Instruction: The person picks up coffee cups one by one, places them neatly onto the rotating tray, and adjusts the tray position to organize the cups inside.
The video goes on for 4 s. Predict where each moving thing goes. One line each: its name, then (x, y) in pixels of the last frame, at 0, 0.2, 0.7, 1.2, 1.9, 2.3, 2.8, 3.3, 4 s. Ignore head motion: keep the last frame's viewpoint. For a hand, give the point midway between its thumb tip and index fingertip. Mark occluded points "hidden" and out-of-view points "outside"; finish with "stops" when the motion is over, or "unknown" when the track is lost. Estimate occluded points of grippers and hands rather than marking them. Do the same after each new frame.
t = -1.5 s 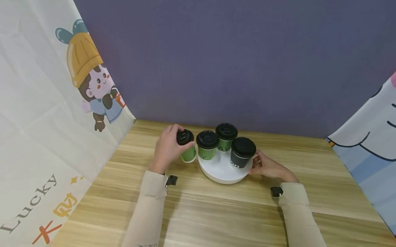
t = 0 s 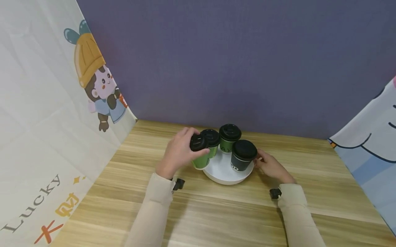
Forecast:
green paper coffee cup with black lid: (200, 152) (205, 153) (214, 155) (218, 156) (221, 159) (222, 159) (223, 159) (221, 162) (219, 161)
left hand: (205, 143) (211, 145) (221, 148) (226, 152) (230, 155) (231, 155) (232, 155) (231, 158) (228, 154)

